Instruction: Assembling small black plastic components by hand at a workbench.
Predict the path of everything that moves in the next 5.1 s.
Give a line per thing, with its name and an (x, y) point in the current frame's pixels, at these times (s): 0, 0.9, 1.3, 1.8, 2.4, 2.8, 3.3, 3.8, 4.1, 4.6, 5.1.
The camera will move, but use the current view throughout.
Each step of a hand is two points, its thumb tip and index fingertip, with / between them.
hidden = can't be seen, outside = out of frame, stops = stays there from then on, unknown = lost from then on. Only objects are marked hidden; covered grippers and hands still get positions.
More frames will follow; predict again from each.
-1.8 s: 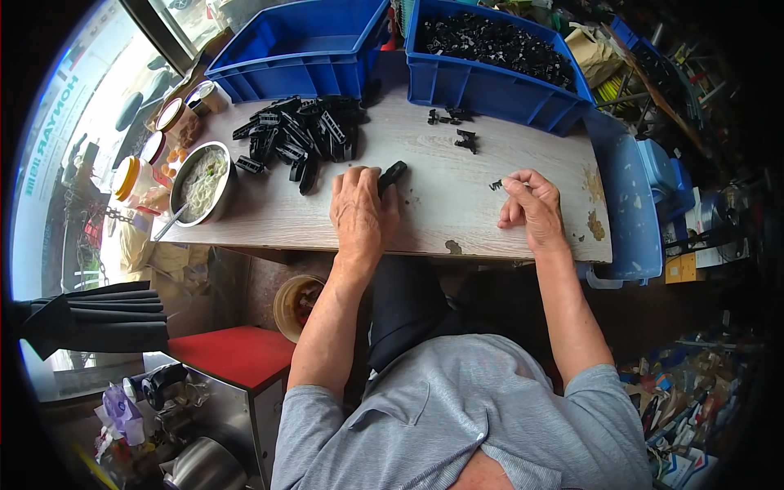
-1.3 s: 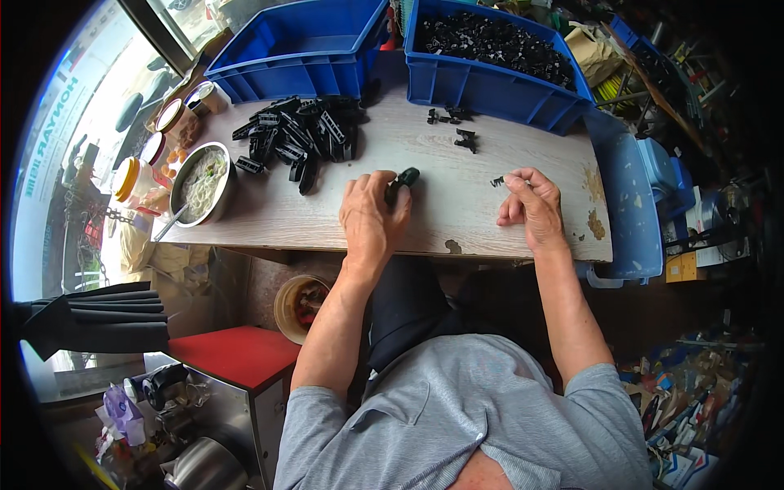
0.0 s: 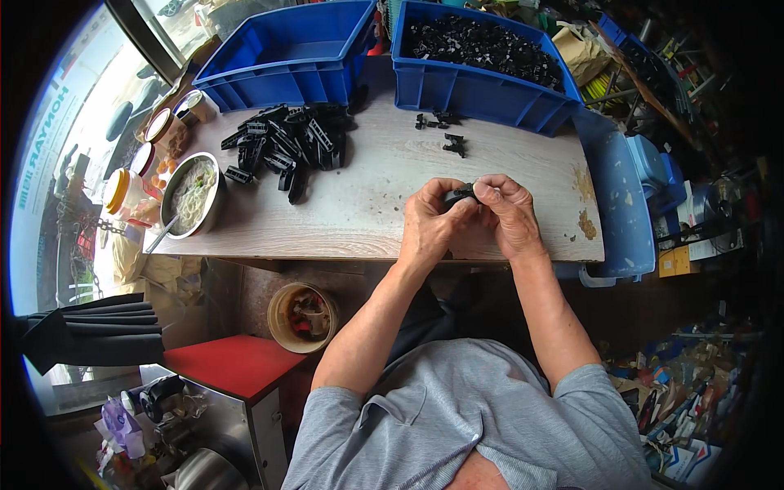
long black plastic housing: (458, 196) (472, 197) (570, 171) hidden hidden hidden hidden hidden hidden hidden hidden
long black plastic housing: (358, 99) (358, 99) (358, 99) (358, 99) (358, 99) (358, 99) (368, 101) (377, 103) (391, 125) (419, 145) (436, 157)
small black plastic insert: (420, 121) (420, 121) (423, 121) (430, 121) (433, 132) (460, 165) (463, 177) (467, 177) stops
left hand: (472, 201)/(467, 193) (462, 189)/(466, 194) (420, 129)/(416, 121) (423, 146)/(424, 132) (432, 144)/(432, 136) (450, 163)/(452, 167) (380, 112)/(372, 99) (368, 115)/(366, 111) (383, 129)/(372, 131) (417, 159)/(409, 146) (433, 188)/(424, 178)
right hand: (481, 186)/(478, 187) (483, 186)/(489, 206) (588, 169)/(577, 181) (535, 166)/(532, 177) (506, 165)/(506, 176) (472, 166)/(468, 165) (473, 172)/(472, 175) (478, 172)/(477, 176) (478, 171)/(477, 176) (485, 169)/(483, 173) (485, 169)/(483, 173)

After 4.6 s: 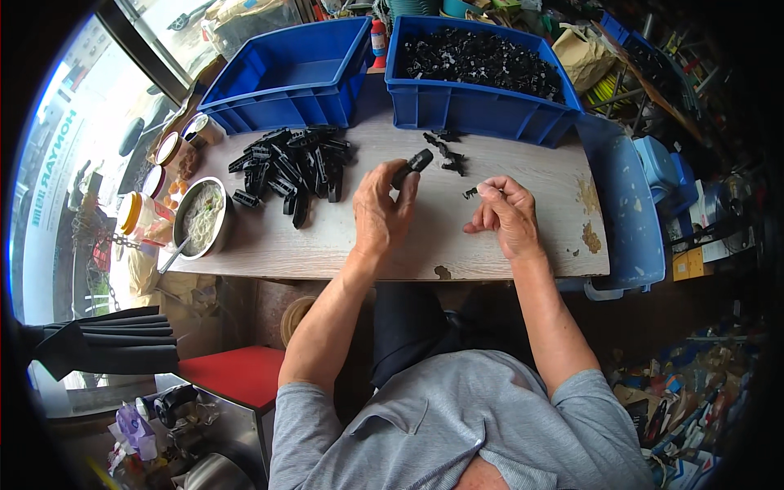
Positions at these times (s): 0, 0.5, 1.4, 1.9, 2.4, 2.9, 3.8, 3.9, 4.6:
long black plastic housing: (412, 168) (429, 179) (461, 202) (457, 203) (462, 200) (474, 205) hidden hidden hidden
left hand: (414, 179)/(406, 167) (431, 207)/(423, 197) (471, 207)/(464, 196) (476, 205)/(470, 197) (458, 194)/(459, 196) (461, 188)/(462, 189) (466, 179)/(468, 188) (469, 182)/(472, 192) (462, 187)/(466, 193)
right hand: (482, 187)/(481, 190) (482, 187)/(481, 190) (485, 188)/(483, 189) (478, 190)/(476, 190) (474, 186)/(476, 199) (489, 189)/(492, 209) (492, 184)/(490, 186) (485, 187)/(483, 188) (477, 197)/(476, 186)

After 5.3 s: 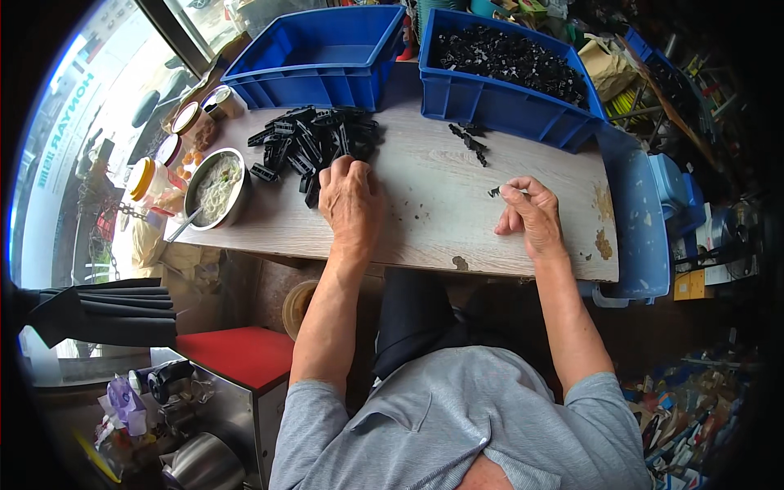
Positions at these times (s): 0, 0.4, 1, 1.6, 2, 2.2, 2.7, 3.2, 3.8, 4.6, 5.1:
long black plastic housing: (379, 170) (391, 172) (463, 199) (479, 199) (487, 202) (487, 205) (497, 205) (617, 190) hidden hidden hidden
long black plastic housing: hidden (370, 153) (379, 150) (379, 150) (379, 150) (379, 150) (379, 150) (418, 158) (414, 170) stops
small black plastic insert: hidden hidden hidden hidden hidden hidden (484, 159) (484, 159) (482, 159) (480, 179) (475, 185)
left hand: (369, 175)/(365, 163) (383, 182)/(382, 163) (463, 205)/(456, 195) (489, 199)/(487, 197) (480, 194)/(480, 196) (478, 195)/(478, 199) (465, 194)/(460, 179) (415, 174)/(418, 153) (433, 211)/(425, 201) (474, 189)/(470, 171) (471, 179)/(473, 182)
right hand: (505, 188)/(506, 190) (505, 187)/(506, 190) (504, 189)/(500, 188) (501, 193)/(498, 191) (497, 188)/(494, 198) (490, 191)/(492, 208) (516, 190)/(513, 208) (626, 188)/(616, 196) (493, 160)/(501, 167) (499, 175)/(499, 190) (489, 182)/(485, 185)

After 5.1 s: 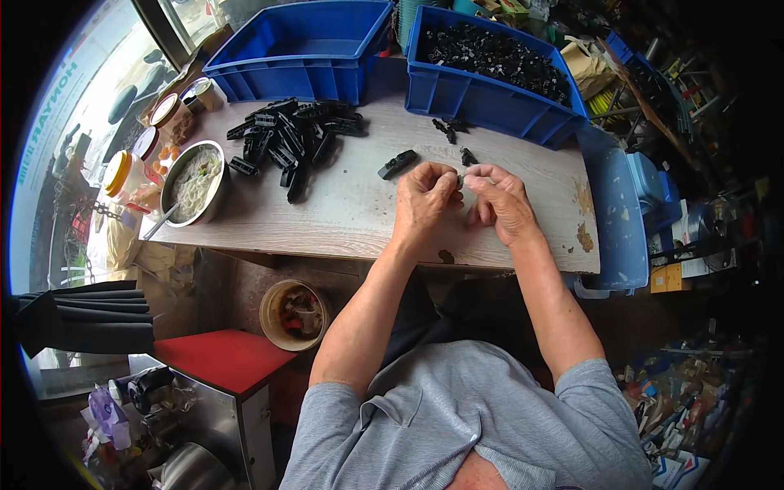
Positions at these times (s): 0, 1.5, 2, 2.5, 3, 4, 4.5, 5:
long black plastic housing: (397, 164) (457, 189) (457, 196) (548, 171) hidden hidden hidden hidden
long black plastic housing: hidden hidden hidden hidden (371, 147) (366, 160) stops
small black plastic insert: (467, 156) (467, 156) (467, 156) (467, 156) (467, 156) (468, 161) (454, 178) (448, 181)
left hand: (455, 173)/(456, 177) (454, 181)/(455, 184) (451, 185)/(452, 188) (345, 157)/(337, 142) (366, 165)/(370, 140) (452, 171)/(446, 174) (444, 171)/(447, 176) (400, 167)/(384, 157)
right hand: (473, 176)/(468, 179) (468, 175)/(465, 181) (466, 179)/(471, 200) (560, 168)/(555, 183) (532, 167)/(531, 171) (474, 172)/(481, 176) (458, 189)/(461, 180) (461, 181)/(461, 180)

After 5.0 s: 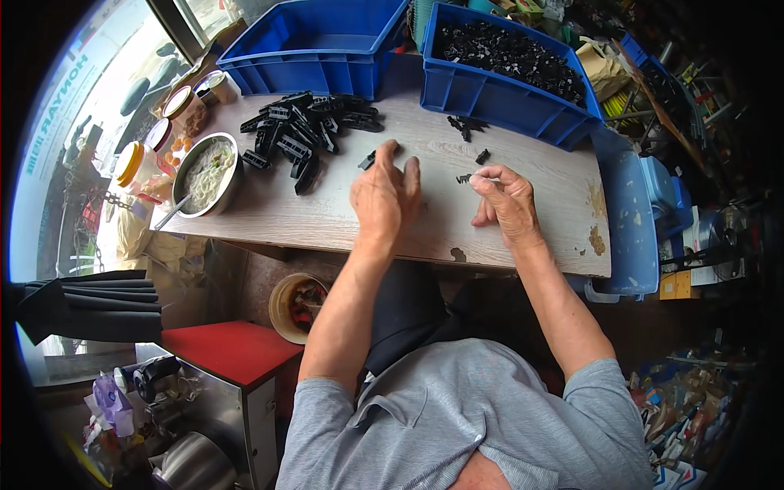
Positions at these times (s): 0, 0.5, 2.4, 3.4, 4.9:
long black plastic housing: (376, 157) (407, 175) (457, 200) (599, 175) hidden
long black plastic housing: (306, 175) (306, 175) (306, 175) (360, 172) (412, 177)
small black plastic insert: (483, 157) (483, 157) (483, 157) (483, 157) (472, 176)
left hand: (415, 164)/(399, 154) (404, 186)/(400, 174) (452, 193)/(453, 194) (358, 180)/(357, 163) (472, 184)/(467, 174)
right hand: (475, 180)/(475, 178) (481, 176)/(479, 178) (465, 187)/(475, 206) (598, 179)/(590, 192) (480, 179)/(477, 182)

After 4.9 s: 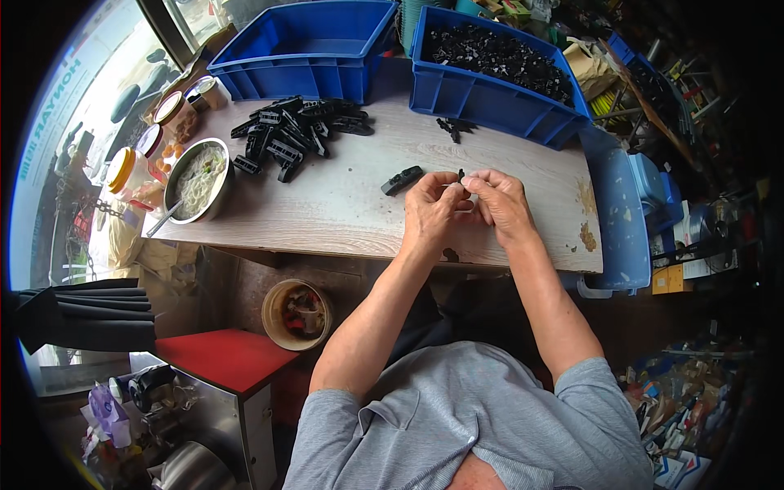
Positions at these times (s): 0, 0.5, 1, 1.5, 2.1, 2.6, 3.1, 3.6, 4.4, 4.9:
long black plastic housing: (402, 180) (402, 180) (403, 175) (446, 193) (457, 195) (454, 199) (481, 182) hidden hidden hidden
long black plastic housing: (353, 127) (353, 127) (353, 127) (353, 127) (353, 127) (353, 127) (359, 119) (372, 137) (394, 170) (392, 171)
left hand: (461, 184)/(456, 175) (451, 176)/(453, 187) (396, 184)/(383, 167) (448, 201)/(444, 190) (455, 191)/(455, 191) (444, 189)/(444, 193) (373, 138)/(371, 122) (407, 184)/(417, 161) (391, 192)/(382, 177) (421, 192)/(417, 182)
right hand: (469, 179)/(466, 182) (464, 190)/(460, 189) (473, 182)/(470, 183) (471, 183)/(469, 182) (465, 188)/(464, 186) (458, 183)/(463, 205) (502, 171)/(499, 191) (557, 160)/(554, 169) (457, 136)/(459, 138) (468, 146)/(469, 152)

